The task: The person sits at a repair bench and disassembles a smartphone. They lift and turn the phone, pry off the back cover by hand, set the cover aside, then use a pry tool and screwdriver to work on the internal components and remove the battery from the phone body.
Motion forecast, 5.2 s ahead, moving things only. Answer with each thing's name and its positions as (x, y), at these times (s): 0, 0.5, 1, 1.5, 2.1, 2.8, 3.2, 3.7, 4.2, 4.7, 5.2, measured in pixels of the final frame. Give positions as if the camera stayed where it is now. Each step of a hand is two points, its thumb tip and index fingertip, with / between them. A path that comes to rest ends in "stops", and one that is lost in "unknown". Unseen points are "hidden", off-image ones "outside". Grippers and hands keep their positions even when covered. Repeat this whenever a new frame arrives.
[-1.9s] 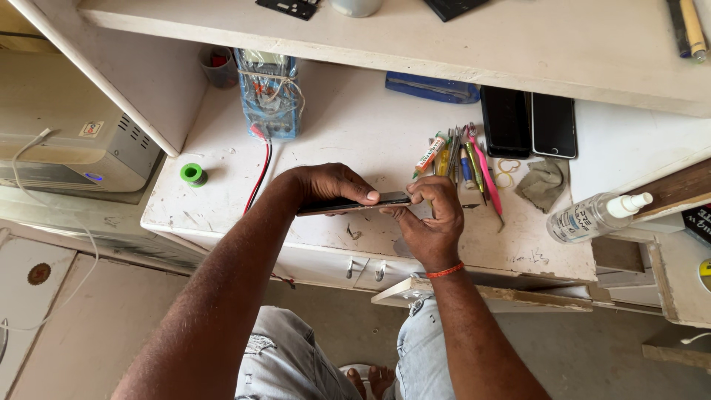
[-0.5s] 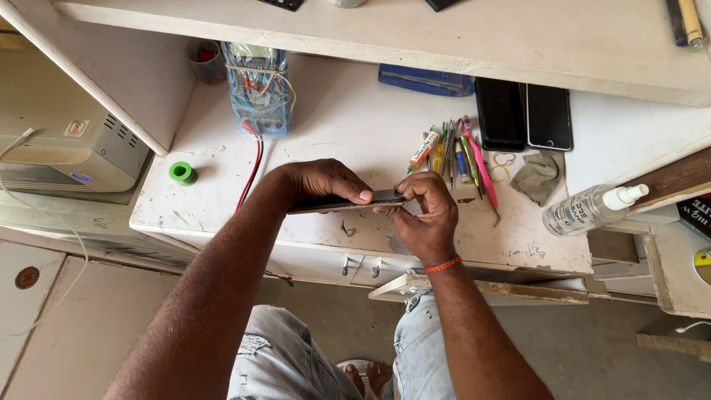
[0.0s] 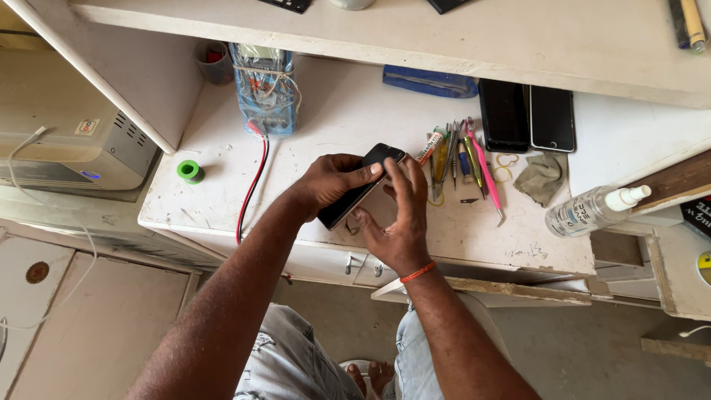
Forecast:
black smartphone body: (360, 184) (369, 179) (352, 177) (354, 172) (355, 170) (353, 166) (351, 158) (355, 170) (366, 168) (367, 174) (365, 185)
left hand: (378, 169)/(369, 167) (350, 180)/(361, 167) (339, 194)/(341, 164) (353, 189)/(343, 163) (344, 181)/(342, 162) (357, 188)/(344, 164) (359, 188)/(334, 160) (357, 188)/(337, 166) (369, 189)/(344, 165) (395, 352)/(387, 353) unknown
right hand: (357, 208)/(391, 161) (378, 190)/(393, 154) (368, 197)/(373, 157) (366, 199)/(374, 152) (364, 206)/(375, 160) (369, 206)/(367, 171) (368, 201)/(368, 165) (367, 198)/(367, 169) (385, 201)/(376, 167) (393, 209)/(380, 169) (392, 225)/(380, 178)

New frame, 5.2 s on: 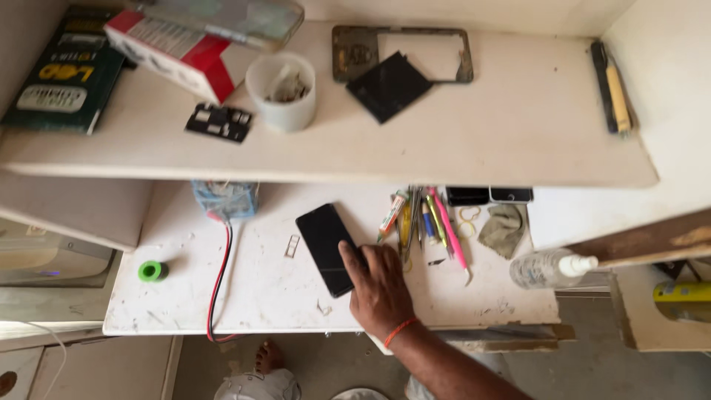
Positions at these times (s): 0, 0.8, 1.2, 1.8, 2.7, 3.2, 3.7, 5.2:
black smartphone body: (331, 249) (332, 237) (328, 234) (329, 233) (329, 238) (344, 238) (341, 247) (330, 248)
rose-gold phone back cover: hidden hidden hidden hidden hidden (356, 243) (342, 251) (330, 252)
right hand: (362, 285)/(345, 243) (362, 268)/(341, 235) (357, 265)/(340, 230) (358, 265)/(341, 231) (363, 251)/(343, 235) (353, 251)/(376, 233) (352, 252)/(376, 234) (317, 270)/(347, 261)

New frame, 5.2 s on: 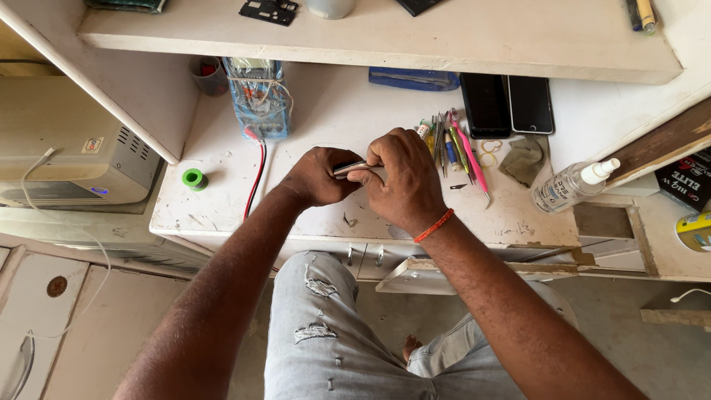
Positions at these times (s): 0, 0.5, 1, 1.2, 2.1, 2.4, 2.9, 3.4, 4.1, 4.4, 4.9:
black smartphone body: (358, 166) (368, 165) (382, 166) (386, 161) (384, 159) (384, 157) (386, 160) (385, 160) (379, 162) (363, 172) (360, 174)
rose-gold phone back cover: (358, 169) (368, 168) (382, 168) (386, 164) (384, 163) (384, 159) (386, 163) (385, 162) (371, 171) (365, 175) (360, 177)
thin metal pry tool: (378, 173) hidden hidden hidden hidden hidden hidden hidden hidden hidden (398, 179)
left hand: (363, 184)/(363, 169) (373, 180)/(360, 178) (374, 180)/(364, 176) (373, 180)/(361, 176) (374, 178)/(362, 174) (374, 176)/(361, 173) (375, 176)/(361, 175) (377, 176)/(360, 175) (369, 176)/(364, 172) (358, 191)/(366, 168) (368, 186)/(366, 171)
right hand: (347, 175)/(376, 161) (363, 171)/(389, 162) (382, 173)/(407, 163) (388, 171)/(409, 160) (392, 162)/(405, 157) (392, 163)/(405, 155) (392, 166)/(408, 158) (394, 164)/(403, 157) (397, 160)/(395, 160) (388, 170)/(401, 171) (382, 180)/(394, 173)

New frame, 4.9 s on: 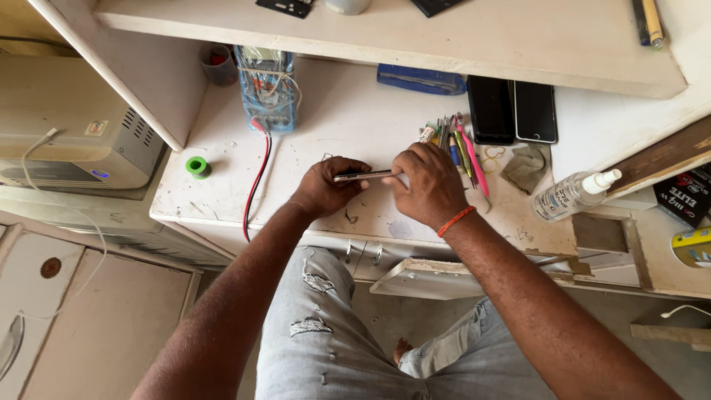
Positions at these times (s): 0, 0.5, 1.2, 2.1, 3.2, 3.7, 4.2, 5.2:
black smartphone body: (364, 173) (350, 174) (362, 171) (363, 154) (364, 143) (356, 147) (346, 145) (361, 139)
rose-gold phone back cover: (364, 177) (350, 177) (362, 174) (367, 164) (365, 171) (374, 185) (381, 200) (335, 187)
left hand: (371, 186)/(370, 171) (371, 184)/(366, 172) (370, 182)/(369, 173) (360, 147)/(377, 165) (353, 137)/(366, 157) (340, 123)/(369, 148) (335, 133)/(356, 137) (348, 130)/(364, 134)
right hand: (386, 180)/(398, 174) (373, 174)/(373, 176) (373, 180)/(383, 160) (387, 158)/(410, 136) (387, 164)/(411, 145) (402, 188)/(408, 178) (417, 217)/(402, 206) (360, 212)/(357, 205)

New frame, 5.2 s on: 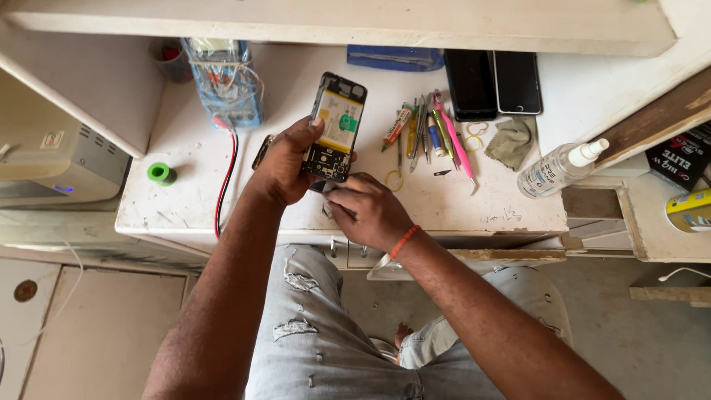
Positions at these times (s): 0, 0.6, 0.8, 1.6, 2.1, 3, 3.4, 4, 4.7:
black smartphone body: (334, 127) (355, 182) (359, 175) (375, 151) (373, 151) (348, 162) stops
rose-gold phone back cover: (310, 181) (281, 150) (281, 150) (298, 162) (281, 161) (281, 155) stops
yellow-green screwdriver: (443, 134) (443, 134) (443, 134) (443, 134) (443, 134) (443, 134) (443, 134) (441, 109) (364, 157)
pink toothbrush: (454, 138) (454, 138) (454, 138) (454, 138) (454, 138) (454, 138) (454, 138) (450, 119) (460, 129)
left hand: (318, 118)/(337, 121) (336, 145)/(360, 160) (304, 122)/(339, 148) (333, 194)/(321, 173) (319, 189)/(306, 183) (354, 201)/(323, 170) (363, 216)/(324, 171) stops
right hand: (340, 204)/(336, 198) (395, 160)/(393, 143) (400, 167)/(400, 145) (410, 164)/(413, 149) (401, 166)/(407, 150) (368, 185)/(374, 168) (447, 149)/(445, 141) (443, 132)/(451, 131) (362, 177)/(355, 150)

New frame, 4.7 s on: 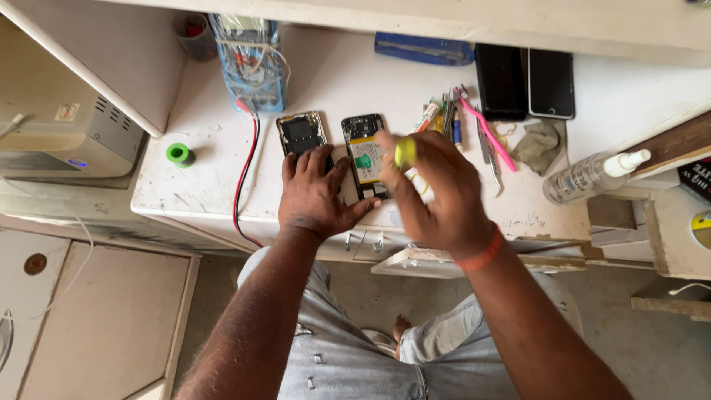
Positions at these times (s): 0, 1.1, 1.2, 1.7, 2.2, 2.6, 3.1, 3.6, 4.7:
yellow-green screwdriver: (404, 153) (432, 152) (430, 153) (422, 159) (405, 159) (407, 161) (390, 160) (400, 153) (420, 147)
left hand: (378, 205)/(346, 162) (379, 205)/(346, 162) (379, 205)/(346, 162) (378, 207)/(346, 163) (378, 204)/(347, 163) (379, 202)/(348, 162) (379, 201)/(348, 162) (381, 202)/(348, 162) (355, 199)/(345, 160)
right hand: (394, 172)/(389, 144) (414, 165)/(457, 126) (414, 165)/(455, 127) (408, 169)/(442, 132) (395, 168)/(405, 136) (396, 171)/(408, 139) (397, 174)/(393, 141) (400, 164)/(406, 129) (409, 161)/(415, 125)

